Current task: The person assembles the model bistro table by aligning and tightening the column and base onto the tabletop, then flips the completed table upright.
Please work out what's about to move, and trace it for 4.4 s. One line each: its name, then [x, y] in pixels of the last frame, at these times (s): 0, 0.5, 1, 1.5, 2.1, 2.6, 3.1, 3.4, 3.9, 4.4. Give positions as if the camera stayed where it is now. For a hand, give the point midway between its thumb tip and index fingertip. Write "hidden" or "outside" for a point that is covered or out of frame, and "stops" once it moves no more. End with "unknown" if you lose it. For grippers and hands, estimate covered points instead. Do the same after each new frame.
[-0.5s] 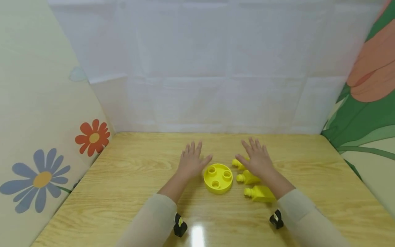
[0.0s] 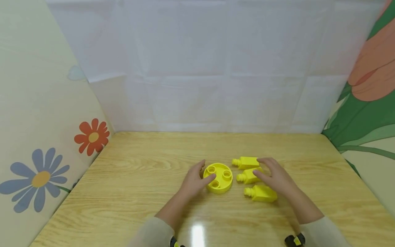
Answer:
yellow screw-in table leg: [261, 193] [261, 193] [262, 192] [249, 176] [232, 170] [228, 171] [227, 173] [227, 173] [229, 174] [231, 174]
right hand: [241, 164] [249, 186] [250, 192] [239, 175] [216, 163] [211, 165] [212, 165] [211, 164] [215, 166] [221, 166]

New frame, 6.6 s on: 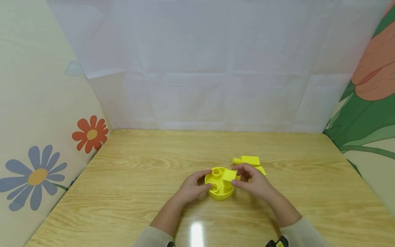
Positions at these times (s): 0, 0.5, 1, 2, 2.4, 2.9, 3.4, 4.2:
right hand: [219, 174] [211, 171] [215, 169] [219, 166] [222, 168] [224, 171] stops

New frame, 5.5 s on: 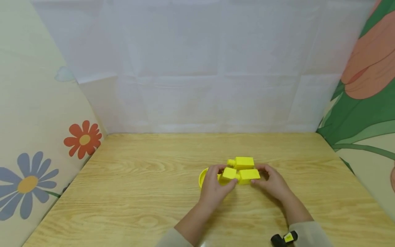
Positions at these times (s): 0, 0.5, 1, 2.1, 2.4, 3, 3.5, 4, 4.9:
yellow round tabletop: [210, 179] [207, 176] [210, 176] [219, 181] stops
yellow screw-in table leg: [228, 176] [213, 178] [206, 179] [207, 176] stops
yellow screw-in table leg: [248, 176] [246, 178] [246, 173] [230, 169] [226, 173] [225, 174] [226, 173] [226, 172] [230, 172]
left hand: [218, 172] [202, 173] [192, 173] [195, 171] stops
right hand: [239, 172] [237, 175] [237, 170] [215, 163] [209, 166] [208, 168] [213, 166] [212, 165] [218, 166]

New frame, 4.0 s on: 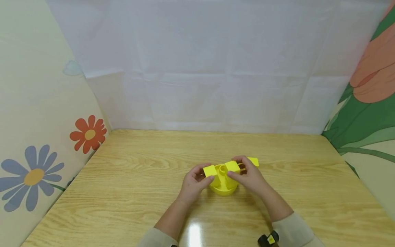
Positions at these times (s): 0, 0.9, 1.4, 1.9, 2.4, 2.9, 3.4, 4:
right hand: [217, 165] [222, 166] [228, 166] [225, 171] [222, 174] [221, 174] [213, 171] [217, 169]

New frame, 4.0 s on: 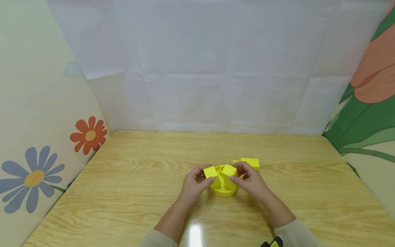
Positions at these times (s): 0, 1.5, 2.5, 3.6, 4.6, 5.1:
yellow screw-in table leg: [212, 176] [213, 176] [212, 176] [209, 172] [206, 166] [205, 164]
left hand: [200, 171] [200, 171] [200, 171] [193, 164] [198, 169] [212, 174]
right hand: [218, 170] [224, 169] [223, 173] [217, 173] [241, 160] [240, 161]

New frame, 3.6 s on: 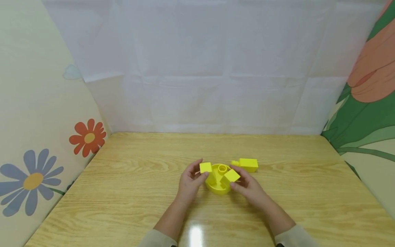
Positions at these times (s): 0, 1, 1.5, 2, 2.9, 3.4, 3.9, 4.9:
yellow screw-in table leg: [208, 173] [205, 166] [204, 165] [207, 160] [212, 158] [218, 160] [223, 161] [223, 160]
yellow screw-in table leg: [230, 178] [223, 179] [223, 178] [217, 179] [212, 178] stops
yellow screw-in table leg: [246, 165] [246, 165] [245, 165] [245, 165] [246, 163] [240, 165] [234, 170] [232, 173]
left hand: [193, 165] [197, 170] [211, 175] [203, 173] stops
right hand: [216, 174] [240, 160] [239, 161] [237, 164] [235, 157] [225, 160] [218, 163] [218, 166]

